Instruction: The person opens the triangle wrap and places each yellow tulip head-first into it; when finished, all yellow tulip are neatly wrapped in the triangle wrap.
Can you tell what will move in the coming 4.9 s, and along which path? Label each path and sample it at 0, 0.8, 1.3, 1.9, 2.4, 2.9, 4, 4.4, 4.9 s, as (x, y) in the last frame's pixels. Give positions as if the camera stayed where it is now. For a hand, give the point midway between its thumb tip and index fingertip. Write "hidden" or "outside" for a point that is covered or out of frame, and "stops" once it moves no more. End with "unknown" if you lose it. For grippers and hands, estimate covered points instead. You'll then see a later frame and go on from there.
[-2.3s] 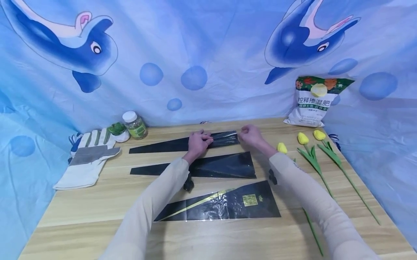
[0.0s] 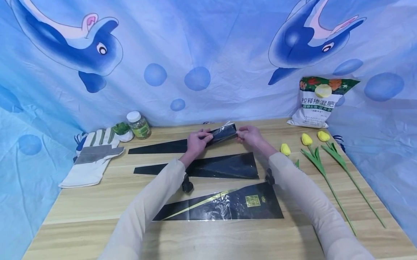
yellow tulip: (300, 193) (300, 193) (300, 193) (300, 193) (300, 193) (300, 193) (301, 187) (298, 184) (296, 176)
right hand: (236, 131) (231, 121) (231, 120) (229, 121) (237, 118) (287, 144) (295, 179) (292, 171) (293, 159)

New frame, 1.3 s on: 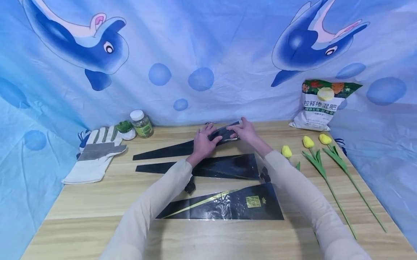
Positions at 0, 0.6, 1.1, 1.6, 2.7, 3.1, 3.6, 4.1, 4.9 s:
yellow tulip: (300, 194) (300, 194) (300, 194) (300, 194) (301, 189) (298, 186) (296, 177) (300, 148) (298, 117)
right hand: (234, 121) (232, 122) (239, 119) (289, 145) (296, 181) (294, 173) (295, 161) (304, 137) (310, 111)

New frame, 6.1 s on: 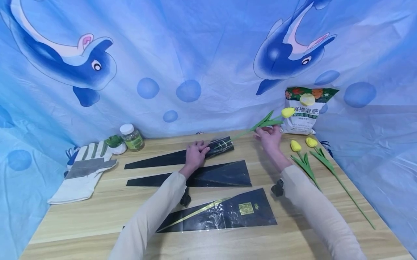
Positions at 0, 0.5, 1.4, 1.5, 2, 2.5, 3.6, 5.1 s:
yellow tulip: (252, 130) (245, 134) (235, 139) (235, 139) (228, 142) (225, 145) (219, 147) (210, 149)
right hand: (259, 125) (256, 124) (251, 129) (250, 129) (242, 133) (238, 137) stops

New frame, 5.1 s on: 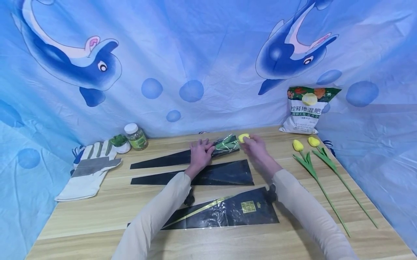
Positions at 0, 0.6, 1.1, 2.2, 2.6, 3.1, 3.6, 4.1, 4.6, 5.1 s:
yellow tulip: (212, 149) (208, 151) (206, 152) (199, 153) (197, 151) stops
left hand: (211, 145) (211, 146) (211, 145) (214, 142) (213, 141) (213, 145) (214, 153) (221, 170) stops
right hand: (243, 137) (238, 140) (235, 140) (228, 140) (230, 137) (236, 143) unknown

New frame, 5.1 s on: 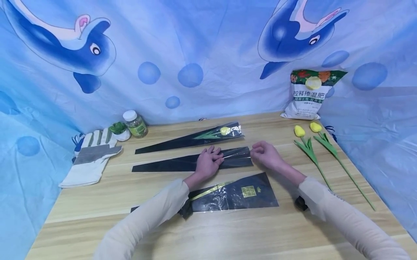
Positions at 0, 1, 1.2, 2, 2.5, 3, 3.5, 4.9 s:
right hand: (249, 151) (247, 153) (247, 152) (241, 142) (240, 142) (241, 144) (249, 141) (315, 153)

